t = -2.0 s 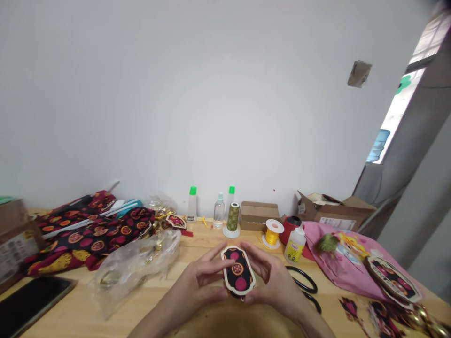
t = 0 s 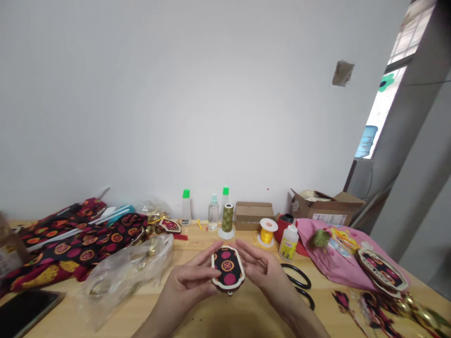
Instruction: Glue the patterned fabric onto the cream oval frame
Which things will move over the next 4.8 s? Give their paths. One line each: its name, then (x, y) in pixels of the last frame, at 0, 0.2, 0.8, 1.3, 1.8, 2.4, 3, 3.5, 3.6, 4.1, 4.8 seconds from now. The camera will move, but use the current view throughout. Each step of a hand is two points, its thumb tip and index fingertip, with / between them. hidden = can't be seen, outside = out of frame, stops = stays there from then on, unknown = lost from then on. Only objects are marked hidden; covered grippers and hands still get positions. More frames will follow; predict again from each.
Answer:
cream oval frame with black patterned fabric: (228, 268) (228, 268) (230, 260) (229, 257) (226, 261) (235, 270) (235, 271) (234, 272) (235, 272) (237, 272) (238, 265)
left hand: (218, 286)/(221, 275) (219, 284)/(225, 271) (224, 270)/(230, 285) (221, 270)/(226, 255) (224, 268)/(233, 272) (244, 296)/(240, 261) (243, 300)/(236, 260) (240, 299)/(237, 261) (242, 302)/(238, 263) (243, 301)/(235, 261) (227, 284)/(231, 271)
right hand: (246, 272)/(236, 241) (239, 261)/(228, 266) (238, 259)/(232, 258) (237, 259)/(234, 252) (233, 271)/(230, 249) (241, 264)/(235, 240) (242, 275)/(236, 241) (244, 278)/(237, 241) (246, 277)/(237, 242) (251, 276)/(240, 240) (254, 248)/(245, 243)

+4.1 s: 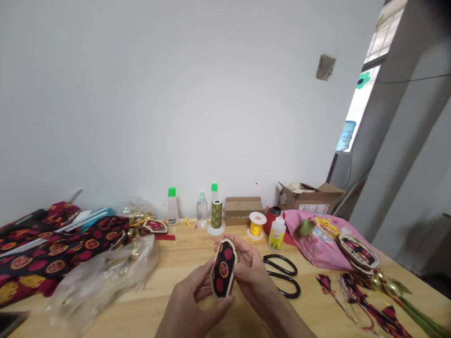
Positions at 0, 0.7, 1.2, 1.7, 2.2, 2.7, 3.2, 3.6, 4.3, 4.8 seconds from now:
cream oval frame with black patterned fabric: (224, 269) (225, 262) (217, 280) (206, 290) (204, 290) (214, 285) (212, 279) (215, 276) (216, 272) (219, 270)
left hand: (230, 298)/(223, 258) (214, 283)/(218, 269) (204, 261)/(220, 250) (194, 258)/(220, 265) (199, 257)/(216, 262) (209, 260)/(224, 257) (204, 259)/(222, 262) (203, 262)/(228, 267) (202, 263)/(226, 269) (208, 268)/(221, 266)
right hand: (237, 272)/(227, 236) (241, 243)/(233, 239) (227, 251)/(219, 250) (223, 264)/(211, 255) (221, 267)/(206, 271) (221, 256)/(229, 274) (221, 256)/(226, 271) (225, 252)/(229, 269) (230, 249)/(239, 268) (229, 250)/(228, 260)

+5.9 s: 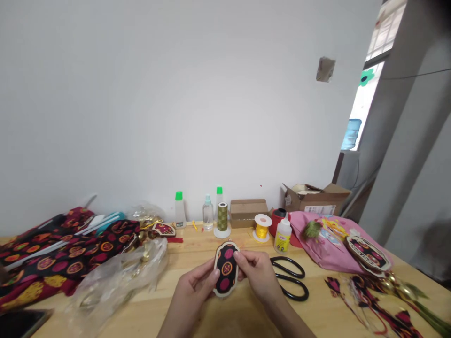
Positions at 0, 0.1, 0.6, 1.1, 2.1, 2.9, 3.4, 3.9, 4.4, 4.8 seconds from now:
cream oval frame with black patterned fabric: (226, 269) (226, 269) (221, 273) (214, 281) (218, 287) (223, 293) (223, 291) (220, 278) (217, 277) (220, 283)
left hand: (222, 271)/(225, 253) (222, 271)/(224, 252) (214, 264)/(223, 255) (203, 257)/(227, 262) (211, 259)/(230, 271) (216, 261)/(237, 269) (221, 269)/(227, 259) (217, 274)/(225, 269) (212, 270)/(216, 262) (216, 267)/(220, 256)
right hand: (235, 251)/(235, 270) (234, 252)/(233, 271) (232, 254)/(238, 278) (227, 262)/(227, 284) (229, 260)/(222, 268) (228, 258)/(223, 268) (226, 262)/(222, 270) (225, 269)/(216, 269) (227, 265)/(221, 264) (227, 262)/(222, 261)

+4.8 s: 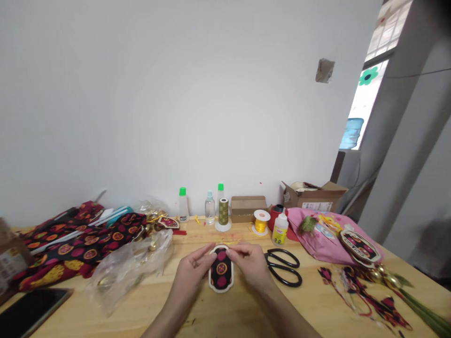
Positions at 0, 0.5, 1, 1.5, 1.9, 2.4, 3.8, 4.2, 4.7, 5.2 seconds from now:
cream oval frame with black patterned fabric: (221, 269) (221, 259) (218, 251) (222, 249) (224, 247) (228, 252) (224, 265) (225, 275) (226, 284) (220, 288)
left hand: (218, 255)/(221, 246) (216, 254)/(222, 251) (214, 251)/(219, 247) (216, 256)/(220, 254) (220, 260)/(221, 253) (224, 265)/(225, 258) (219, 254)/(226, 253) (221, 258)/(228, 251) (228, 265)/(235, 265) (226, 270)/(230, 282)
right hand: (227, 250)/(223, 250) (226, 252)/(222, 259) (222, 260)/(224, 268) (220, 264)/(228, 277) (219, 267)/(224, 275) (232, 243)/(232, 259) (231, 246)/(228, 259) (226, 250)/(222, 258) (225, 256)/(225, 264) (231, 254)/(230, 264)

